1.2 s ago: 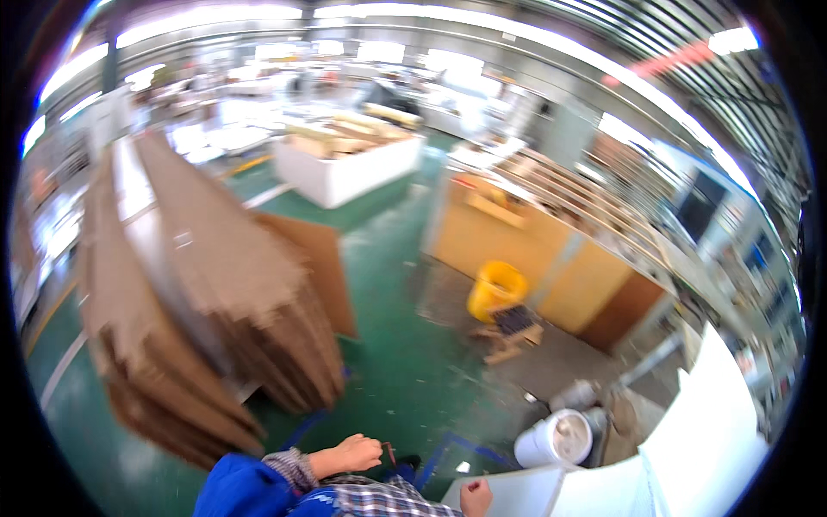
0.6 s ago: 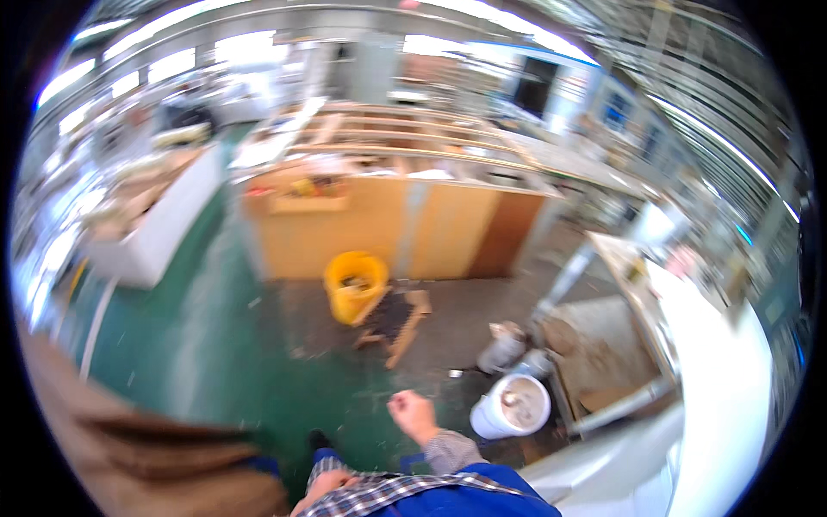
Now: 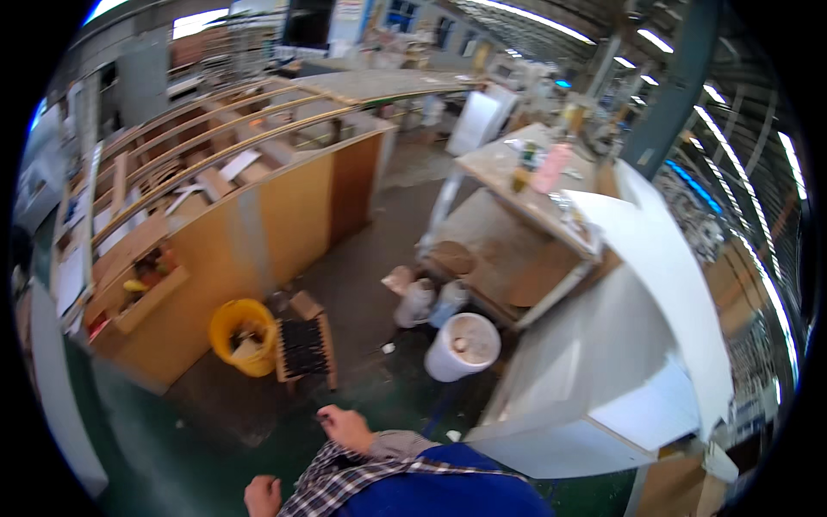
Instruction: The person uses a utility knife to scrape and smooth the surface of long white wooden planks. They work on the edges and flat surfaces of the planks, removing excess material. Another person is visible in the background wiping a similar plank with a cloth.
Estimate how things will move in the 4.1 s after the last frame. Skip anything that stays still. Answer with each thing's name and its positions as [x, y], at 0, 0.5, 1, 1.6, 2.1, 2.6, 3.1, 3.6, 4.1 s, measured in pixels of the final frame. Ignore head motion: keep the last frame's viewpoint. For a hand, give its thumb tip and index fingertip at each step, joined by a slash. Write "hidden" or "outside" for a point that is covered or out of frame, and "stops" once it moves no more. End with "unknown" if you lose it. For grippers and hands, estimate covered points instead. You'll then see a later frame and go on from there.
gray metal knife blade: [323, 417] [234, 353] [173, 327] [153, 295] [153, 297] [155, 290] [155, 289] hidden hidden
white marker pen: hidden hidden hidden hidden [146, 304] [141, 298] [135, 292] [124, 285] [109, 269]
left hand: [282, 482]/[278, 481] [199, 422]/[198, 424] [155, 399]/[158, 404] [115, 391]/[115, 393] [115, 369]/[116, 372] [141, 313]/[141, 302] [129, 298]/[129, 295] [105, 288]/[108, 291] [100, 265]/[103, 259]
right hand: [327, 422]/[325, 411] [231, 356]/[236, 353] [170, 331]/[175, 326] [149, 303]/[155, 298] [155, 292]/[160, 298] [156, 287]/[160, 293] [157, 287]/[161, 293] [138, 269]/[139, 278] [120, 261]/[115, 274]

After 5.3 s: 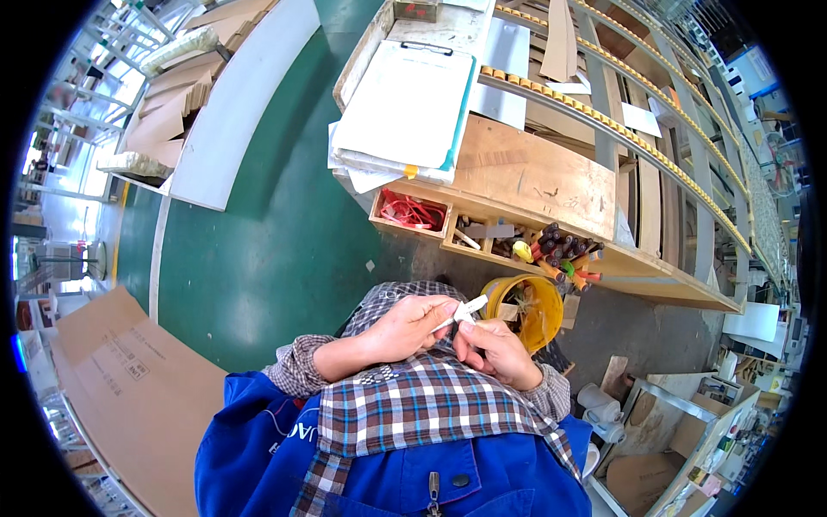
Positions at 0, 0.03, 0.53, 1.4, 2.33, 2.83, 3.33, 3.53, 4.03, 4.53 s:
gray metal knife blade: [470, 330] [470, 330] [479, 330] [532, 321] [531, 306] [519, 291] [533, 292] [539, 292] [502, 263] [464, 233]
white marker pen: [460, 313] [460, 313] [465, 321] [449, 256] [462, 251] [435, 231] [464, 236] [462, 244] hidden hidden
flat gray-brown sharpening stone: [490, 231] [490, 231] [490, 231] [490, 231] [463, 250] [448, 226] [470, 225] [462, 226] [462, 226] hidden
left hand: [452, 304]/[456, 327] [453, 305]/[454, 329] [460, 312]/[444, 340] [451, 267]/[442, 264] [447, 255]/[456, 247] [444, 239]/[440, 237] [469, 244]/[458, 237] [459, 249]/[450, 239] [457, 241]/[444, 220] [426, 237]/[419, 226]
right hand: [464, 321]/[457, 358] [465, 321]/[458, 358] [477, 328]/[473, 361] [553, 304]/[516, 331] [543, 298]/[515, 316] [512, 293]/[503, 303] [524, 294]/[514, 301] [530, 294]/[520, 301] [490, 286]/[504, 255] [465, 236]/[461, 229]

